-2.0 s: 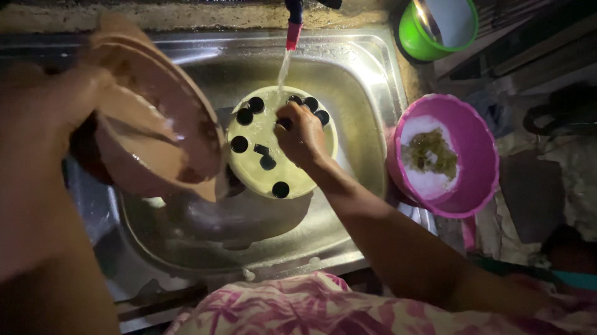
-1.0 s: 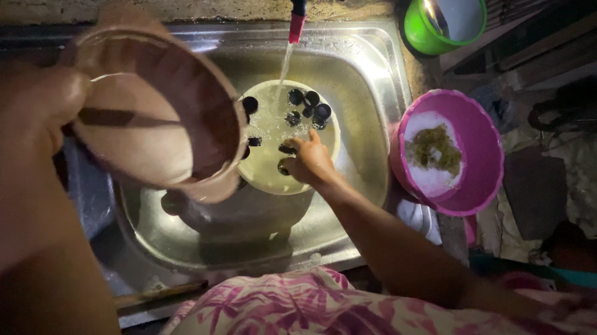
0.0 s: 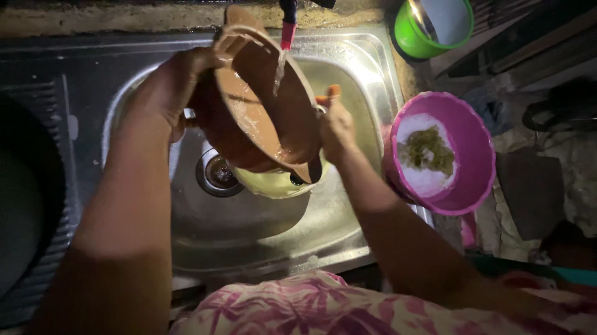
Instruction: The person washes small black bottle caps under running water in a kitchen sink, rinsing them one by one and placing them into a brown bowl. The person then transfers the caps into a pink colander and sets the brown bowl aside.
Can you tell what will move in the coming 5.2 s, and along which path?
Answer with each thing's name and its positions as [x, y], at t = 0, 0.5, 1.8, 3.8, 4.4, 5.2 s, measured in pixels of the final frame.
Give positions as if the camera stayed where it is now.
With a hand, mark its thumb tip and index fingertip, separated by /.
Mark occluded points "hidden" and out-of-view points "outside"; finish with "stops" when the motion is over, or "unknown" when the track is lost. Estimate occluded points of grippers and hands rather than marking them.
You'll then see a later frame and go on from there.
brown plastic bowl with handles: [261, 104] [184, 118] [142, 148] stops
bunch of small black bottle caps: [264, 125] [264, 125] [264, 125] [271, 122] [265, 134] [270, 136]
left hand: [220, 59]/[221, 65] [187, 28]/[164, 13] [182, 86]/[178, 84] [256, 149]/[248, 120] [261, 162]/[251, 129] [265, 162]/[253, 116]
right hand: [329, 90]/[312, 99] [231, 132]/[232, 129] [256, 159]/[261, 141] [295, 174]/[308, 168] [265, 162]/[260, 131] [272, 165]/[273, 121]

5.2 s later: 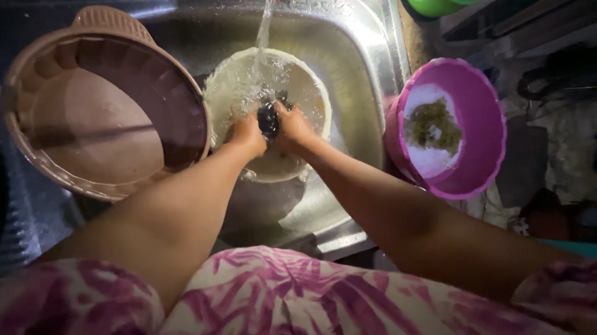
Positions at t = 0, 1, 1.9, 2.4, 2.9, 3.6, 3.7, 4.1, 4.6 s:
left hand: [262, 146]/[251, 96] [268, 128]/[258, 100] [275, 112]/[254, 101] [264, 146]/[258, 100] [264, 103]/[238, 90] [263, 123]/[253, 113] [259, 114]/[250, 98] [255, 130]/[244, 95] [263, 120]/[248, 94]
right hand: [269, 150]/[273, 103] [272, 137]/[273, 122] [276, 113]/[277, 111] [274, 148]/[275, 94] [272, 133]/[281, 96] [268, 124]/[272, 111] [272, 114]/[273, 94] [269, 134]/[255, 93] [277, 137]/[272, 71]

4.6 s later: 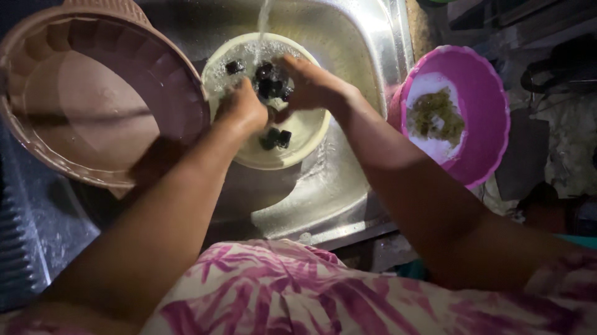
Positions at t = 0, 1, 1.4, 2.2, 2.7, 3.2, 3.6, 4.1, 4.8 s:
bunch of small black bottle caps: [271, 93] [268, 99] [270, 105] [264, 97] [268, 107] [278, 114] [281, 103] [272, 94] [271, 105]
left hand: [261, 108]/[245, 80] [253, 114]/[253, 79] [264, 111]/[251, 100] [257, 112]/[251, 89] [258, 115]/[254, 86] [269, 152]/[260, 85] [275, 112]/[255, 93] [261, 120]/[253, 77] [273, 139]/[253, 93]
right hand: [276, 125]/[270, 56] [267, 111]/[260, 65] [273, 89]/[271, 87] [264, 97]/[271, 98] [267, 109]/[268, 96] [287, 160]/[293, 91] [278, 118]/[283, 108] [276, 119]/[266, 69] [277, 139]/[275, 91]

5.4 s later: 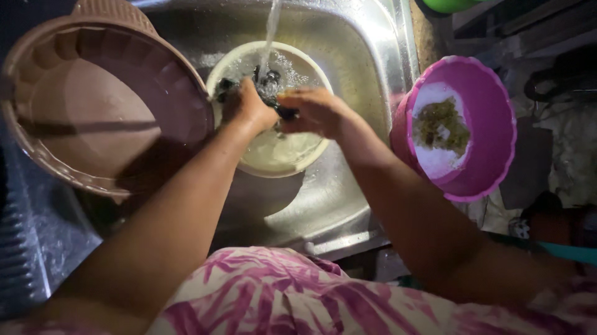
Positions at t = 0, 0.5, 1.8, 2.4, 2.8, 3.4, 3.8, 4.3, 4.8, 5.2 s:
brown plastic bowl with handles: [107, 104] [107, 104] [107, 104] [141, 137] [222, 113] [114, 80] [120, 79] [115, 83] [122, 84] [121, 84]
bunch of small black bottle caps: [271, 100] [264, 95] [273, 85] [258, 99] stops
small black bottle cap: hidden hidden hidden hidden hidden hidden [300, 85] [290, 59] [179, 94] [192, 84]
left hand: [269, 114]/[251, 89] [248, 114]/[248, 85] [254, 92]/[251, 73] [102, 61]/[70, 48] [191, 68]/[180, 56] [27, 74]/[26, 57] [45, 78]/[38, 54] [47, 67]/[50, 55] [56, 71]/[54, 53] [52, 69]/[49, 47]
right hand: [281, 114]/[284, 103] [270, 117]/[269, 84] [269, 92]/[275, 80] [223, 128]/[230, 123] [233, 109]/[224, 110] [275, 89]/[274, 72] [302, 86]/[293, 80] [275, 62]/[279, 44] [259, 62]/[260, 43] [272, 76]/[273, 65]

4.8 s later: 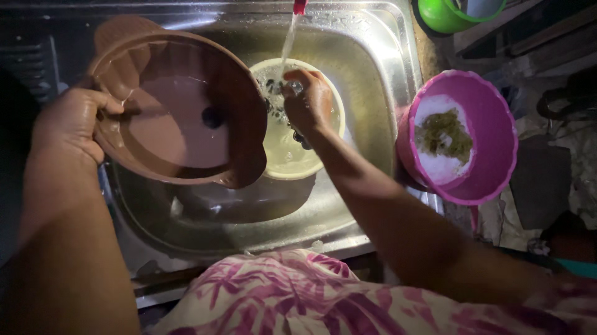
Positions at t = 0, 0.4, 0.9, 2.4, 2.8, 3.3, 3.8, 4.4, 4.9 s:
brown plastic bowl with handles: [177, 107] [178, 108] [152, 90] [170, 94] [169, 90] [173, 94] [171, 92] [189, 91] [189, 94]
small black bottle cap: [213, 117] [223, 109] [193, 100] [199, 104] [198, 102] [201, 104] [199, 104] [216, 102] [213, 102]
small black bottle cap: [295, 88] [295, 95] [286, 80] [200, 124] [198, 122] [202, 125] [199, 125] [217, 122] [214, 124]
small black bottle cap: hidden hidden hidden [281, 83] [285, 87] [217, 106] [215, 106] [231, 105] [229, 110]
small black bottle cap: hidden hidden hidden hidden hidden [292, 82] [284, 84] [259, 79] [224, 138]
left hand: [119, 102]/[118, 88] [117, 100]/[115, 84] [90, 71]/[83, 44] [114, 46]/[108, 37] [115, 43]/[105, 36] [123, 46]/[115, 38] [118, 47]/[106, 40] [144, 43]/[136, 35] [143, 51]/[138, 41]
right hand: [280, 88]/[281, 73] [291, 100]/[292, 91] [292, 72]/[285, 80] [279, 67]/[286, 72] [263, 96]/[276, 85] [282, 108]/[278, 85] [294, 83]/[291, 74] [256, 67]/[253, 66] [262, 127]/[266, 110]

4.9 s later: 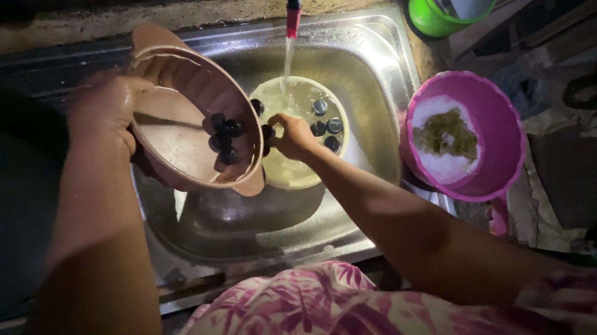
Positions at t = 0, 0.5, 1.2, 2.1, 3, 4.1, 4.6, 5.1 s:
brown plastic bowl with handles: [193, 117] [192, 117] [178, 153] [175, 164] stops
small black bottle cap: [269, 133] [282, 80] hidden hidden hidden hidden hidden hidden
left hand: [148, 79]/[143, 70] [143, 82]/[138, 78] [131, 136]/[110, 128] [272, 121]/[271, 118] [283, 99]/[276, 103] [223, 135]/[210, 134] [264, 125]/[270, 120] [263, 96]/[268, 94]
right hand: [268, 140]/[271, 122] [289, 76]/[282, 93] [222, 148]/[229, 136] [296, 112]/[288, 105] [293, 113]/[286, 101] [246, 148]/[245, 145] [279, 121]/[277, 113] [275, 96]/[273, 89]

